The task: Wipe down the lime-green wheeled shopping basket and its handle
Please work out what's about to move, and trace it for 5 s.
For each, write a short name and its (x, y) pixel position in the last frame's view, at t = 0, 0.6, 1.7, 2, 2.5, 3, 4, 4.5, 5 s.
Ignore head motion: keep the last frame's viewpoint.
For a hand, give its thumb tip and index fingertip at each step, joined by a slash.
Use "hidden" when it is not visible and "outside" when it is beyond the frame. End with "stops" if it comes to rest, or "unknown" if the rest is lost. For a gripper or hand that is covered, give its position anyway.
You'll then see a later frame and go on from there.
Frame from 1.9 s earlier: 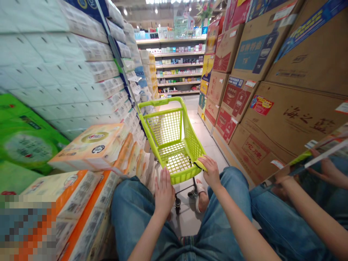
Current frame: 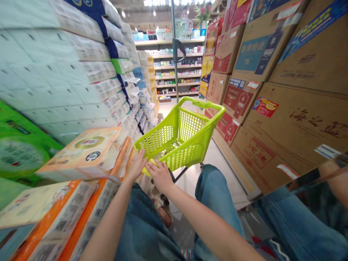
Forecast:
lime-green wheeled shopping basket: (178, 139) (187, 140) (190, 141) (189, 141) (190, 140) (190, 139) stops
yellow sponge: (149, 169) (151, 166) (154, 172) (155, 172) (191, 152) (165, 165) (192, 149) (161, 167) (180, 154)
left hand: (146, 157)/(145, 149) (151, 156)/(151, 151) (153, 163)/(152, 155) (152, 163)/(153, 156) (158, 175)/(158, 163) (160, 179)/(156, 164) stops
right hand: (151, 173)/(146, 165) (156, 170)/(148, 161) (159, 179)/(151, 167) (158, 177)/(150, 170) (199, 158)/(189, 147) (170, 169)/(161, 161) (200, 157)/(190, 144) (163, 170)/(156, 161) (184, 161)/(177, 149)

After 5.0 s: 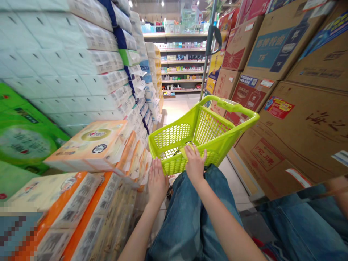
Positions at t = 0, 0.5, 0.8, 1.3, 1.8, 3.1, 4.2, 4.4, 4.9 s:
yellow sponge: (186, 152) (190, 151) (186, 152) (189, 152) (164, 163) (197, 148) (199, 147) (176, 156) (195, 148)
right hand: (190, 159)/(183, 146) (197, 158)/(188, 146) (190, 160)/(183, 148) (196, 159)/(187, 148) (166, 168)/(161, 158) (204, 157)/(196, 144) (204, 157)/(196, 142) (181, 163)/(174, 151) (202, 157)/(193, 144)

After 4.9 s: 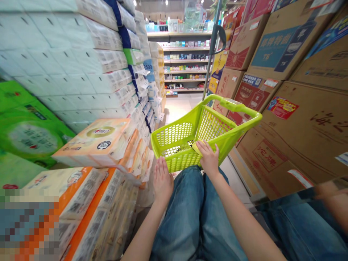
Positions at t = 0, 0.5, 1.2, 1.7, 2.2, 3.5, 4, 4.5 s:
lime-green wheeled shopping basket: (198, 135) (199, 135) (198, 135) (198, 135) (198, 135) (197, 137) (189, 140) (189, 140)
yellow sponge: (197, 147) (171, 158) (192, 149) (192, 149) (191, 149) (190, 153) (194, 152) (173, 168)
right hand: (203, 156)/(194, 143) (174, 162)/(167, 154) (199, 156)/(190, 144) (199, 158)/(190, 145) (198, 158)/(190, 145) (195, 163)/(186, 149) (201, 161)/(190, 149) (182, 173)/(170, 164)

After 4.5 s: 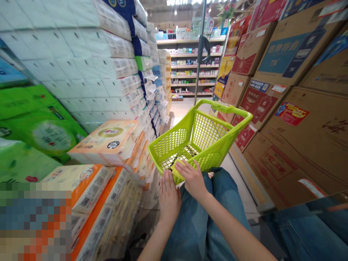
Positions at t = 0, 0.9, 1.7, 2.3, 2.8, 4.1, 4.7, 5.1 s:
yellow sponge: (178, 170) (199, 155) (191, 158) (196, 155) (201, 154) (196, 157) (184, 164) (186, 161)
right hand: (187, 176)/(175, 165) (206, 163)/(195, 150) (197, 167)/(188, 154) (202, 164)/(193, 151) (207, 164)/(196, 149) (204, 166)/(193, 153) (194, 170)/(182, 159) (192, 170)/(184, 157)

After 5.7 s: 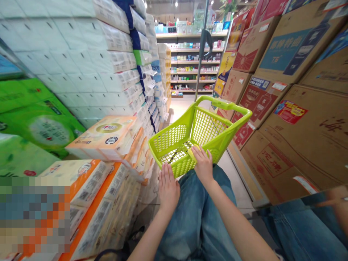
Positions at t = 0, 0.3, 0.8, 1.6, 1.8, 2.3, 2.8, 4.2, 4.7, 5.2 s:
yellow sponge: (192, 153) (173, 165) (183, 158) (191, 145) (191, 143) (191, 148) (205, 141) (199, 144) (228, 131) (198, 145)
left hand: (174, 180)/(169, 164) (173, 179)/(169, 164) (174, 178)/(169, 164) (170, 165)/(164, 152) (183, 156)/(180, 141) (190, 154)/(186, 139) (193, 154)/(194, 141) (196, 157)/(196, 143) stops
right hand: (199, 162)/(190, 148) (179, 171)/(171, 161) (187, 166)/(179, 154) (196, 151)/(189, 142) (195, 149)/(189, 141) (192, 151)/(188, 144) (212, 147)/(204, 138) (204, 150)/(197, 140) (232, 139)/(226, 126) (203, 151)/(196, 140)

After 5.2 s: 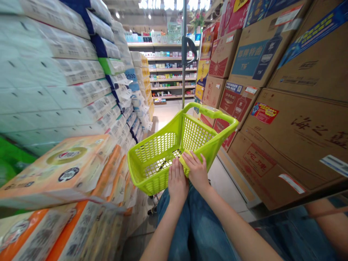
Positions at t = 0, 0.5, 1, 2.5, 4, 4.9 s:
yellow sponge: (184, 160) (211, 142) (189, 157) (198, 153) (196, 151) (185, 160)
right hand: (191, 167)/(181, 155) (215, 151)/(208, 138) (198, 163)/(188, 152) (205, 162)/(194, 150) (206, 156)/(195, 148) (193, 165)/(183, 155)

